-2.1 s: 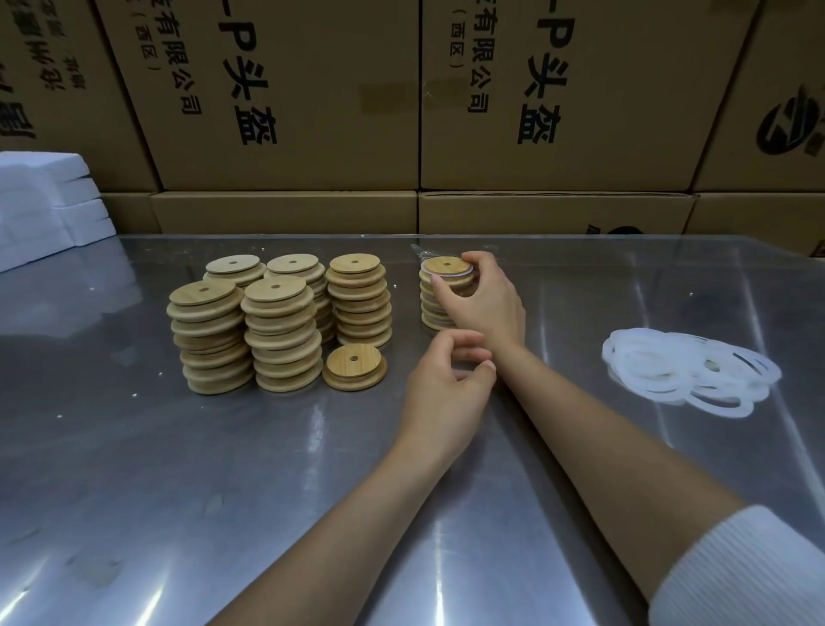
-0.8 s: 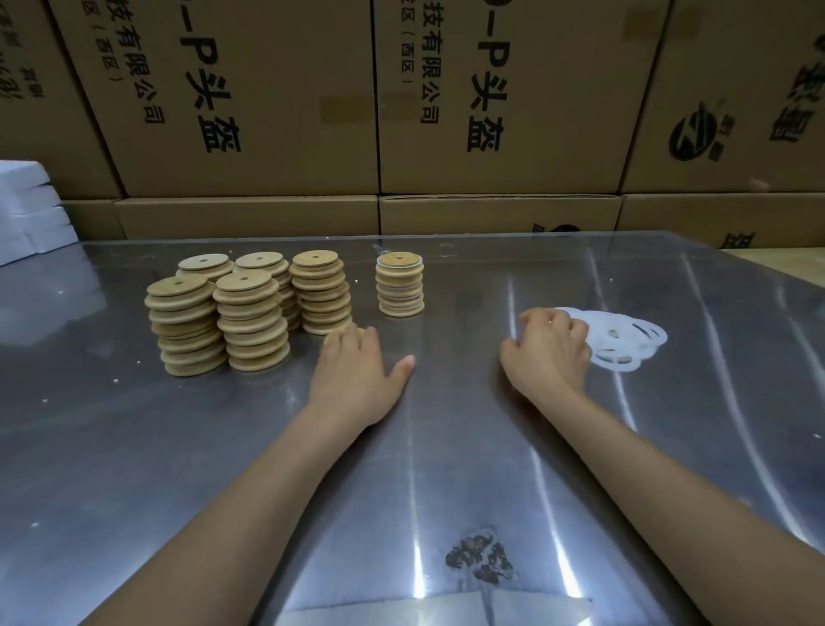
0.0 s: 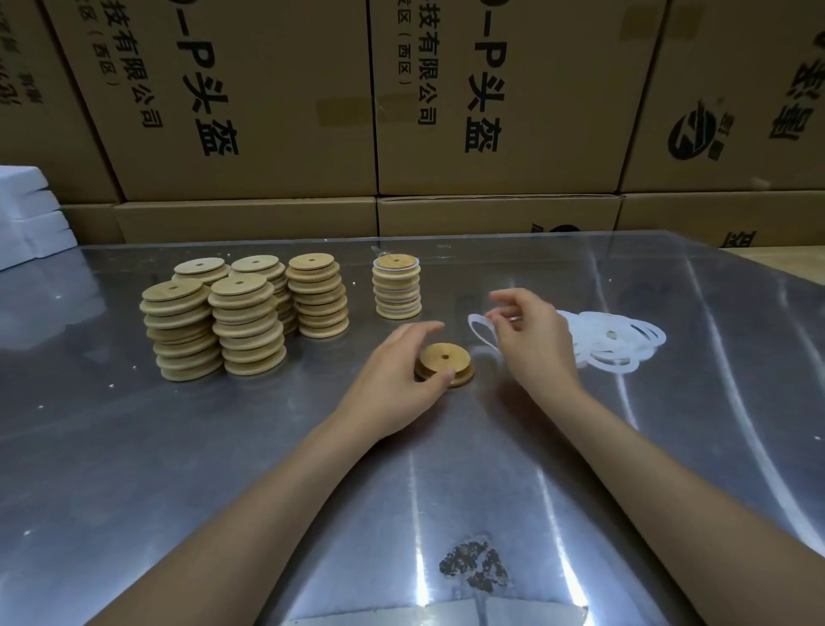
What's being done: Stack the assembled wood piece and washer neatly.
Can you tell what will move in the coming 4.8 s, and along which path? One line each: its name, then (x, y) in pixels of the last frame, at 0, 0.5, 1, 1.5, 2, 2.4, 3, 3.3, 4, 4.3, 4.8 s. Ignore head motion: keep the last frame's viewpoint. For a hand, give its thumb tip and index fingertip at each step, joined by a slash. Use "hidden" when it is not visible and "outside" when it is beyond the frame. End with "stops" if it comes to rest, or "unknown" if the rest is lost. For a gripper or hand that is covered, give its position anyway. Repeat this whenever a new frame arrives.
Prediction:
round wooden lid with hole: (443, 363) (434, 362) (442, 356) (441, 347) (440, 347) (441, 348) (437, 346) (441, 346) (422, 335) (421, 346) (415, 335)
white silicone ring washer: (486, 332) (428, 346) (445, 356) (442, 352) (440, 348) (442, 348) (438, 348) (444, 346) (425, 334) (424, 346) (417, 333)
left hand: (452, 366)/(443, 316) (455, 375)/(423, 310) (456, 377)/(433, 303) (433, 345)/(421, 332) (425, 334)/(421, 332) (424, 332)/(424, 333) (418, 338)/(418, 336) (427, 361)/(417, 320) (437, 354)/(434, 328) (447, 361)/(438, 326) (447, 348)/(437, 321)
right hand: (497, 310)/(491, 291) (436, 338)/(423, 312) (440, 342)/(454, 336) (441, 329)/(444, 318) (447, 323)/(450, 326) (454, 317)/(454, 323) (456, 323)/(454, 329) (454, 331)/(466, 334) (441, 315)/(448, 315) (433, 323)/(438, 327) (431, 319)/(438, 318)

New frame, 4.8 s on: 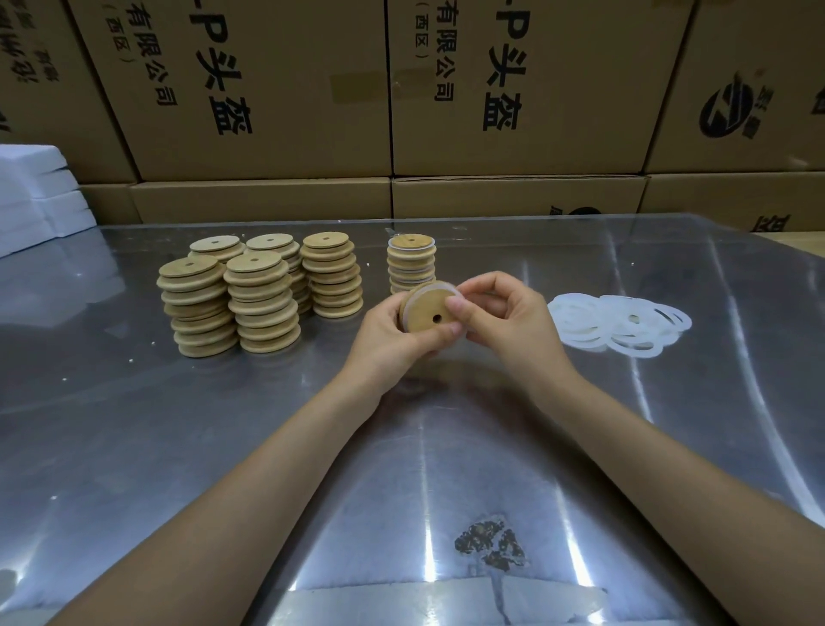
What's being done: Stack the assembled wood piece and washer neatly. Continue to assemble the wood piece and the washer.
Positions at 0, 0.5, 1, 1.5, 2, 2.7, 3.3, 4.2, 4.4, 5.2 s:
round wooden lid with hole: (432, 312) (433, 318) (430, 314) (425, 310) (431, 321) (446, 318) (429, 303) (413, 228) stops
white silicone ring washer: (433, 312) (435, 318) (431, 313) (425, 308) (431, 321) (446, 318) (429, 303) (413, 228) (407, 234) (411, 234)
left hand: (463, 328)/(453, 300) (461, 322)/(447, 303) (450, 312)/(440, 293) (445, 307)/(432, 295) (447, 338)/(422, 325) (435, 299)/(445, 290) (404, 289)/(418, 285) (424, 306)/(430, 290) stops
right hand: (448, 297)/(455, 297) (454, 291)/(456, 297) (459, 293)/(459, 303) (448, 302)/(454, 307) (451, 306)/(456, 305) (462, 306)/(471, 306) (407, 326)/(433, 269) (403, 236)/(420, 215) (398, 237)/(414, 221) (420, 237)/(446, 217)

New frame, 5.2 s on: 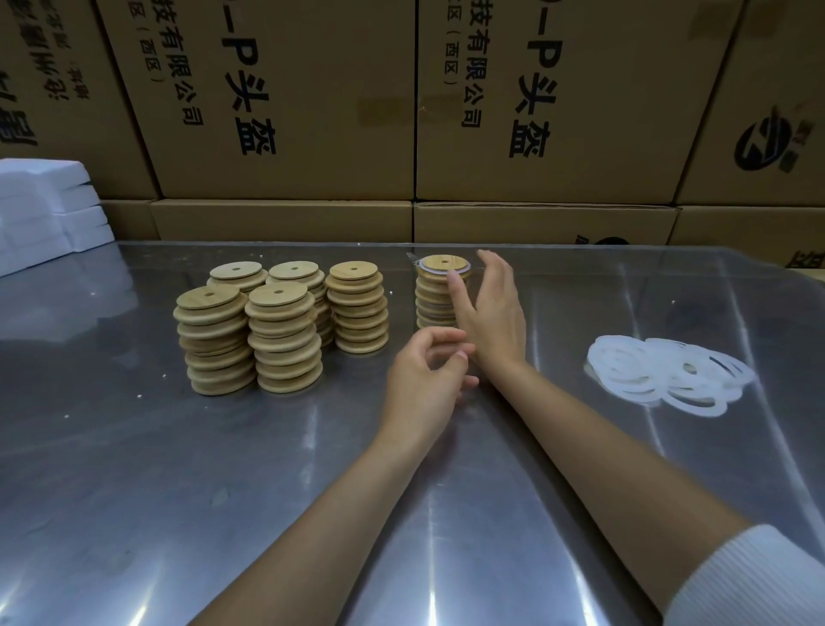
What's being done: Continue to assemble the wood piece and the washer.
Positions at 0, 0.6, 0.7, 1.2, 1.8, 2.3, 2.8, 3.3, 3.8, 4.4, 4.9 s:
round wooden lid with hole: (278, 298) (351, 309) (364, 311) (431, 321) (519, 409) (503, 405) (504, 401) (503, 386) (502, 380) (502, 384) (498, 375)
white silicone ring washer: hidden hidden hidden (587, 369) (512, 362) (502, 406) (503, 397) (501, 387) (500, 377) (500, 383) (499, 374)
left hand: (459, 353)/(470, 336) (342, 334)/(298, 267) (325, 337)/(290, 279) (412, 337)/(430, 312) (523, 415)/(512, 402) (518, 443)/(489, 356) (514, 437)/(496, 347) (493, 378)/(475, 373) (488, 361)/(481, 361) (483, 366)/(481, 367) (482, 364)/(473, 358)
right hand: (455, 270)/(481, 249) (550, 374)/(550, 348) (579, 370)/(584, 350) (613, 370)/(589, 372) (524, 344)/(515, 323) (520, 371)/(496, 366) (491, 385)/(504, 378) (501, 359)/(507, 359) (506, 346)/(509, 354) (511, 350)/(515, 360) (517, 348)/(511, 349)

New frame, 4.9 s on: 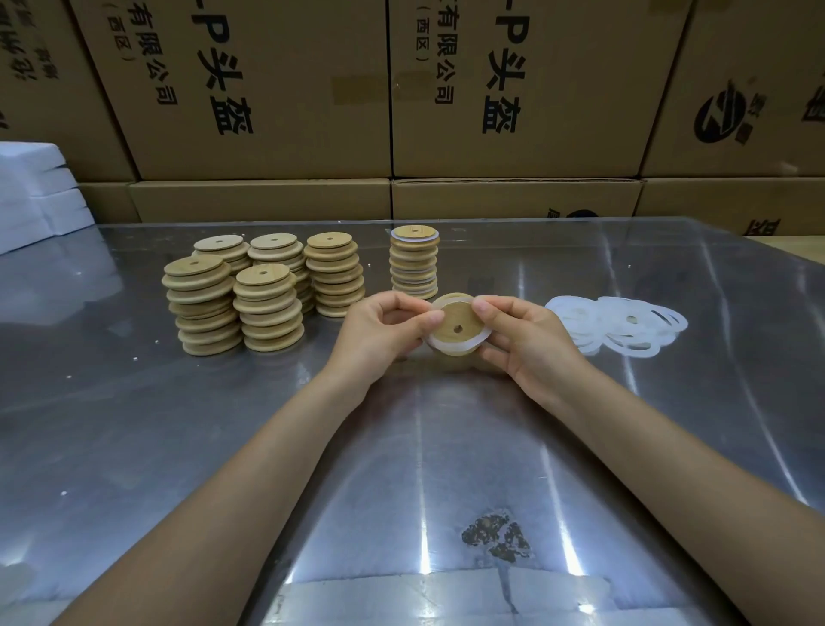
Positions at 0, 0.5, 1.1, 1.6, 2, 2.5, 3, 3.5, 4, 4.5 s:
round wooden lid with hole: (456, 324) (451, 315) (444, 322) (437, 313) (434, 315) (435, 318) (434, 311) (429, 319) (437, 316) (431, 326)
white silicone ring washer: (458, 324) (452, 317) (446, 323) (442, 316) (436, 316) (438, 319) (436, 312) (430, 319) (437, 315) (431, 326)
left hand: (443, 316)/(435, 311) (442, 323)/(433, 304) (458, 341)/(449, 311) (457, 328)/(448, 302) (458, 325)/(447, 302) (463, 333)/(452, 311) (456, 316)/(448, 296) (449, 317)/(442, 301) (458, 332)/(437, 293) (449, 345)/(422, 295)
right hand: (473, 301)/(468, 302) (475, 298)/(477, 304) (455, 305)/(462, 302) (464, 296)/(469, 301) (457, 298)/(461, 304) (455, 298)/(459, 301) (461, 292)/(463, 299) (458, 303)/(458, 309) (455, 311)/(459, 327) (441, 335)/(451, 318)

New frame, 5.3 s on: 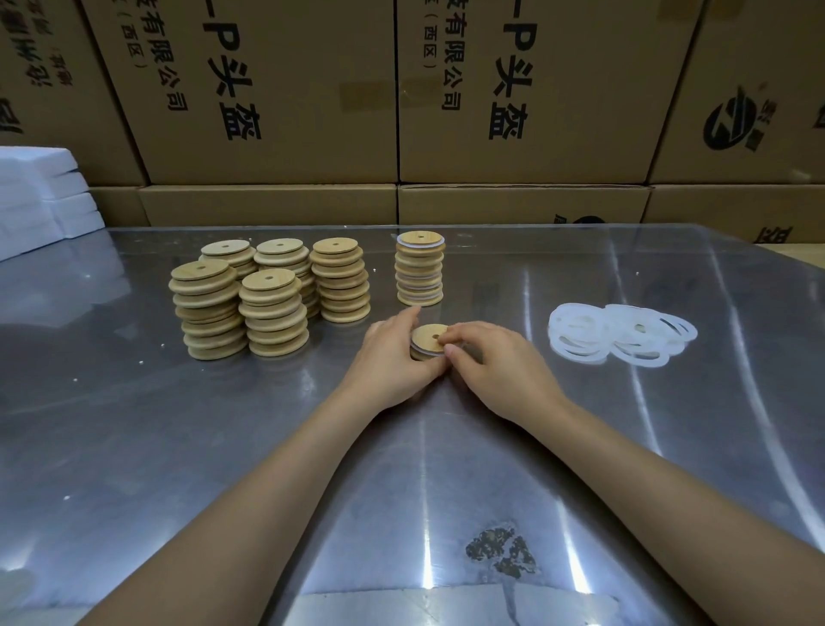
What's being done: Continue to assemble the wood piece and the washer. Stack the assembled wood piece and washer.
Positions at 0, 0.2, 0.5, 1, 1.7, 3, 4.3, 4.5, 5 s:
round wooden lid with hole: (431, 341) (440, 340) (452, 331) (453, 334) (460, 328) (468, 292) stops
white silicone ring washer: (431, 342) (440, 340) (451, 331) (453, 334) (459, 328) (468, 293) stops
round wooden lid with hole: (269, 284) (269, 284) (269, 284) (269, 284) (269, 284) (288, 279) (451, 353) (445, 352) (466, 344)
white silicone ring washer: hidden hidden hidden hidden hidden hidden (441, 329) (436, 338) (463, 344)
left hand: (449, 351)/(419, 303) (450, 365)/(423, 295) (459, 362)/(440, 281) (441, 342)/(445, 305) (358, 313)/(329, 253) (292, 300)/(290, 275) (472, 376)/(438, 303) (467, 371)/(437, 302) (476, 375)/(464, 293)
right hand: (447, 343)/(438, 334) (448, 348)/(459, 320) (450, 350)/(462, 309) (459, 338)/(467, 303) (469, 308)/(468, 313) (487, 308)/(496, 303) (451, 328)/(453, 328) (440, 342)/(444, 347) (463, 317)/(464, 318)

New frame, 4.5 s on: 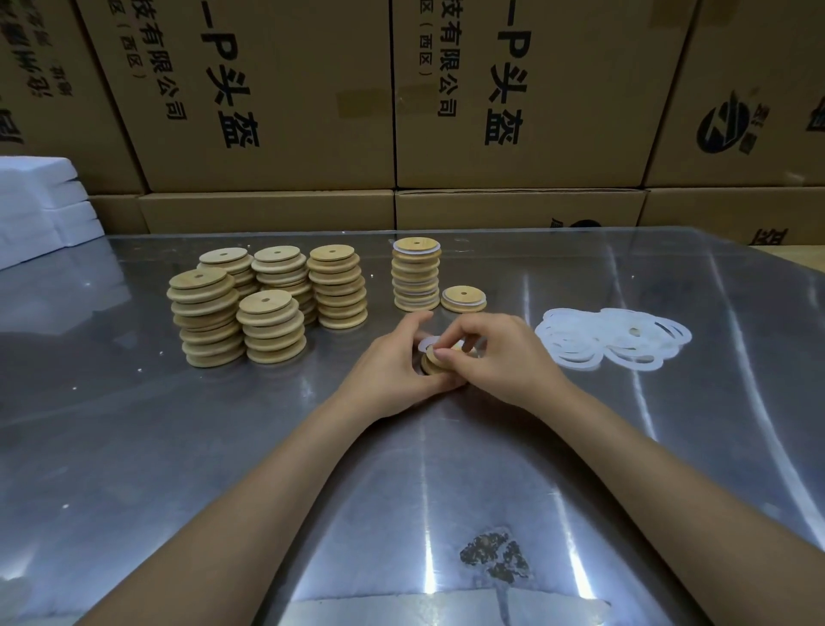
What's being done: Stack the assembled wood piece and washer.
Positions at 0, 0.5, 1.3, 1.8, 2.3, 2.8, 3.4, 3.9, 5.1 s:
round wooden lid with hole: (440, 359) (459, 350) (451, 339) (448, 340) (446, 341) (450, 340) (445, 318) (429, 329) (425, 328)
white silicone ring washer: (432, 345) (459, 350) (451, 340) (448, 341) (447, 343) (453, 340) (450, 317) (435, 329) (430, 326)
left hand: (463, 377)/(433, 308) (472, 381)/(459, 299) (441, 325)/(435, 321) (433, 324)/(434, 321) (428, 324)/(429, 322) (440, 349)/(438, 312) (439, 333)/(433, 326) (446, 345)/(437, 320) (450, 328)/(433, 317)
right hand: (436, 348)/(439, 353) (458, 323)/(460, 324) (459, 310)/(465, 316) (462, 314)/(462, 323) (462, 315)/(464, 324) (464, 319)/(473, 327) (468, 300)/(474, 305) (451, 311)/(456, 312) (455, 307)/(455, 314)

